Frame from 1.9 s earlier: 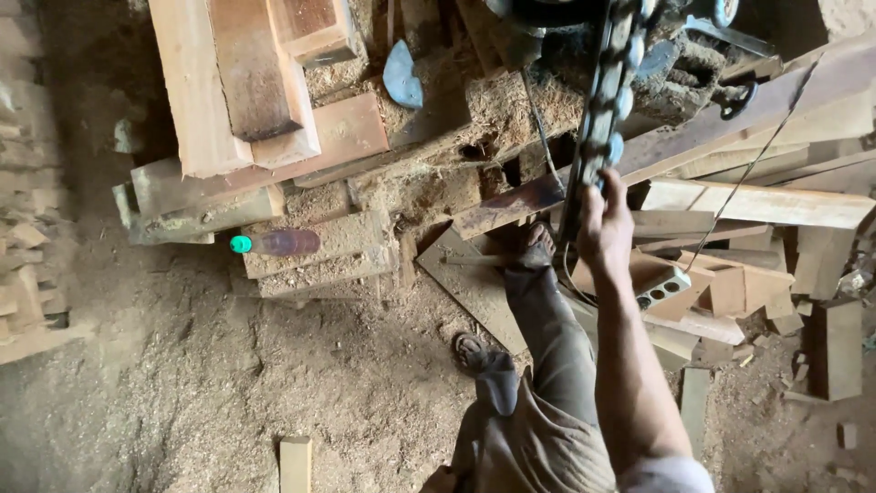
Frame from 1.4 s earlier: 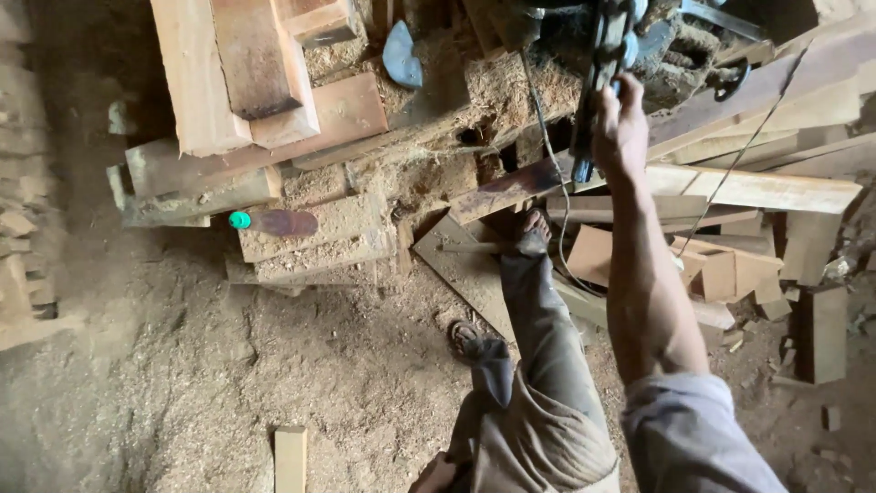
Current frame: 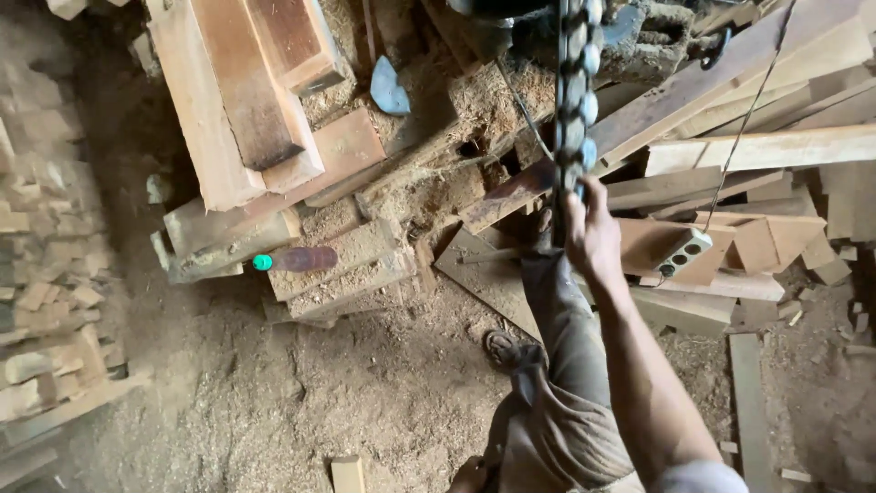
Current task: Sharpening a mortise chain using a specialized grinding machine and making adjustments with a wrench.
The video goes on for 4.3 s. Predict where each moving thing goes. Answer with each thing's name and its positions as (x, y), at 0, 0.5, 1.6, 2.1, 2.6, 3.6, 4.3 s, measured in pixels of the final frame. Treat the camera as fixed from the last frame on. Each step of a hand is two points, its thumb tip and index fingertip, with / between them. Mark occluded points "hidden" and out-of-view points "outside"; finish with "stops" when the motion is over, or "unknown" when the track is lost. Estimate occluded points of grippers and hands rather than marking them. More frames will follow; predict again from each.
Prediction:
long metal clamp bar with a row of knobs: (576, 103) (574, 102) (571, 127) (572, 96) (570, 22) (569, 121) (564, 27)
left hand: (495, 462)/(488, 461) (495, 426)/(479, 442) unknown
right hand: (575, 195)/(583, 175) (573, 210)/(578, 185) (563, 247)/(572, 225) (564, 189)/(570, 166) (576, 24)/(574, 14) (564, 242)/(572, 220) (573, 13)/(572, 10)

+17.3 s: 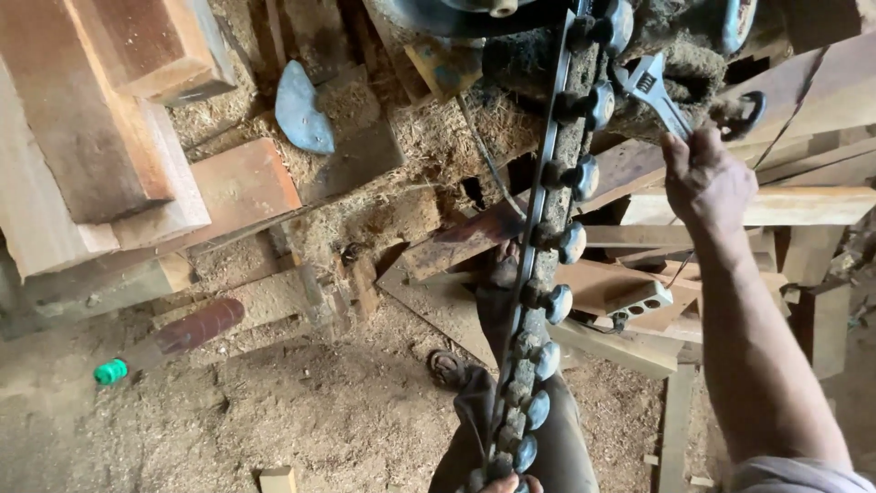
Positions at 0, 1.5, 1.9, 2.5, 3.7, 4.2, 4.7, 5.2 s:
long metal clamp bar with a row of knobs: hidden hidden (530, 254) (440, 260) (470, 274) (538, 271) (538, 261) (528, 264)
adjustable steel wrench: (662, 105) (778, 40) (711, 87) stops
white power strip: (639, 304) (639, 304) (639, 304) (645, 302) (642, 303) (629, 331) stops
right hand: (669, 135)/(691, 157) (778, 75)/(799, 105) (771, 147)/(829, 135) (622, 330)/(622, 333) (629, 315)/(619, 326) (535, 437)/(547, 396) (502, 461)/(522, 421) (506, 458)/(524, 414)

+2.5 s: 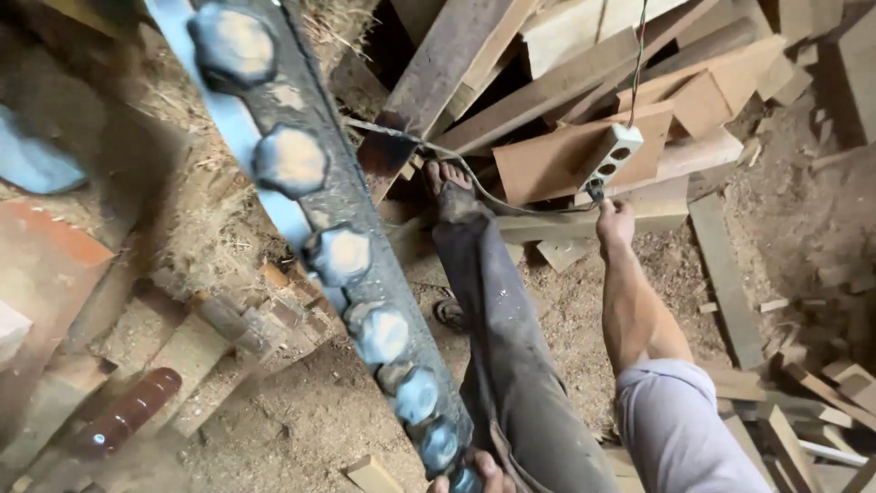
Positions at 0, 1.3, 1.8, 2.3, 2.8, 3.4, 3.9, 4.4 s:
long metal clamp bar with a row of knobs: (335, 233) (380, 231) (328, 221) (240, 225) (199, 244) (122, 226) (57, 112) (197, 271)
white power strip: (610, 159) (607, 162) (586, 210) stops
left hand: (437, 398)/(468, 391) (484, 437)/(500, 431) (432, 492)/(466, 491) outside outside outside (395, 466)/(419, 443) outside
right hand: (603, 203)/(607, 206) (600, 183)/(597, 201) (431, 439)/(446, 368) (410, 479)/(423, 415) (396, 486)/(410, 412) (339, 441)/(359, 359) (247, 280)/(250, 213) (395, 484)/(399, 411)

